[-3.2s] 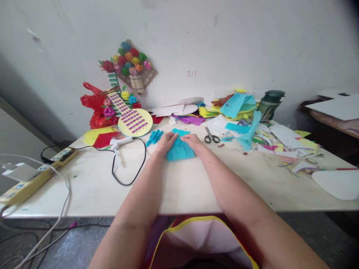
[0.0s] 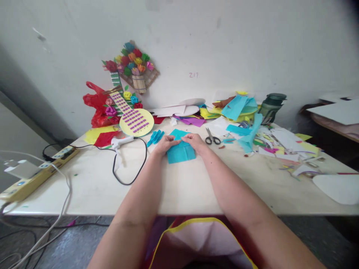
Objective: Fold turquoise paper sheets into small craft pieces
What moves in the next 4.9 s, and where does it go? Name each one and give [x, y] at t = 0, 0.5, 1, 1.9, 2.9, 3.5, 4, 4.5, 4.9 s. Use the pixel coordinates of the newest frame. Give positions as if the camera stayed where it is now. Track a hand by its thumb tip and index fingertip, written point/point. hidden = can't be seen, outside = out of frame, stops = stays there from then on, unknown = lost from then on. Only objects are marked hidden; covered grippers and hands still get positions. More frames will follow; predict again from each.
turquoise paper sheet: [181, 151] [180, 149] [181, 150] [182, 152] [180, 139] [181, 144] stops
left hand: [182, 143]/[174, 144] [178, 139]/[172, 142] [180, 141]/[175, 143] [180, 137]/[177, 139] [172, 129]/[167, 136] [178, 135]/[174, 140] [176, 133]/[172, 139] stops
right hand: [181, 138]/[184, 141] [181, 138]/[185, 141] [180, 144]/[184, 142] [179, 146]/[183, 142] [179, 137]/[180, 135] [179, 146]/[180, 140] [182, 136]/[183, 139] [182, 135]/[179, 132] [184, 138]/[179, 135]

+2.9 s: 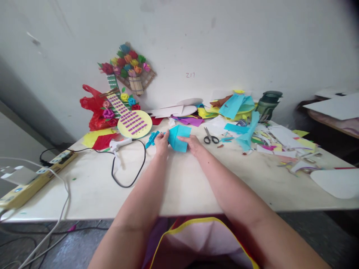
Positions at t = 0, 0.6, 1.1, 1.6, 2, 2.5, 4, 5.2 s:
turquoise paper sheet: [179, 139] [180, 144] [180, 142] [179, 142] [179, 143] [179, 144] [180, 146] [182, 148]
left hand: [170, 130]/[166, 137] [176, 136]/[172, 141] [174, 134]/[171, 140] [171, 134]/[170, 138] [171, 134]/[170, 139] [171, 134]/[169, 139] [175, 136]/[172, 141] [180, 138]/[174, 142]
right hand: [177, 138]/[179, 135] [178, 146]/[179, 140] [180, 136]/[181, 139] [180, 136]/[177, 133] [183, 139]/[177, 136] [183, 139]/[177, 137] [179, 136]/[184, 142] [180, 138]/[184, 142]

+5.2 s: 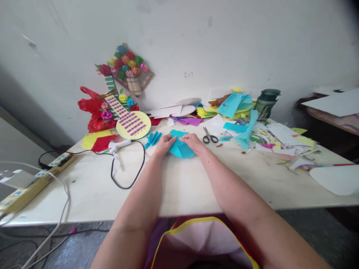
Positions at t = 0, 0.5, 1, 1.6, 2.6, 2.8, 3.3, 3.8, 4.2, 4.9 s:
turquoise paper sheet: [181, 148] [181, 148] [181, 148] [181, 149] [179, 143] [176, 138] [178, 135] [175, 144] [175, 141] [176, 144]
left hand: [179, 138]/[173, 143] [179, 139]/[173, 143] [178, 136]/[174, 139] [176, 135]/[173, 142] [172, 133]/[168, 140] [165, 130]/[163, 138] [166, 130]/[165, 137] [170, 135]/[168, 140] [171, 135]/[168, 139] [172, 138]/[169, 138]
right hand: [179, 138]/[183, 142] [179, 139]/[184, 143] [179, 138]/[183, 142] [179, 139]/[183, 143] [180, 134]/[183, 139] [182, 128]/[180, 136] [176, 137]/[178, 138] [177, 144]/[179, 144] [180, 137]/[183, 140] [180, 139]/[182, 139]

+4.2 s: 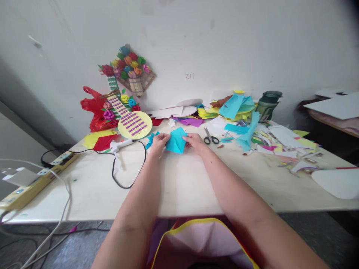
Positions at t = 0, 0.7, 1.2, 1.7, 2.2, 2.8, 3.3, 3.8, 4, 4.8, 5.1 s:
turquoise paper sheet: [176, 141] [177, 145] [178, 145] [177, 146] [177, 146] stops
left hand: [172, 135]/[169, 139] [173, 138]/[170, 139] [172, 139]/[171, 138] [171, 139]/[171, 137] [170, 139]/[172, 138] [173, 139]/[173, 136] [174, 139]/[172, 139] [175, 139]/[173, 139] stops

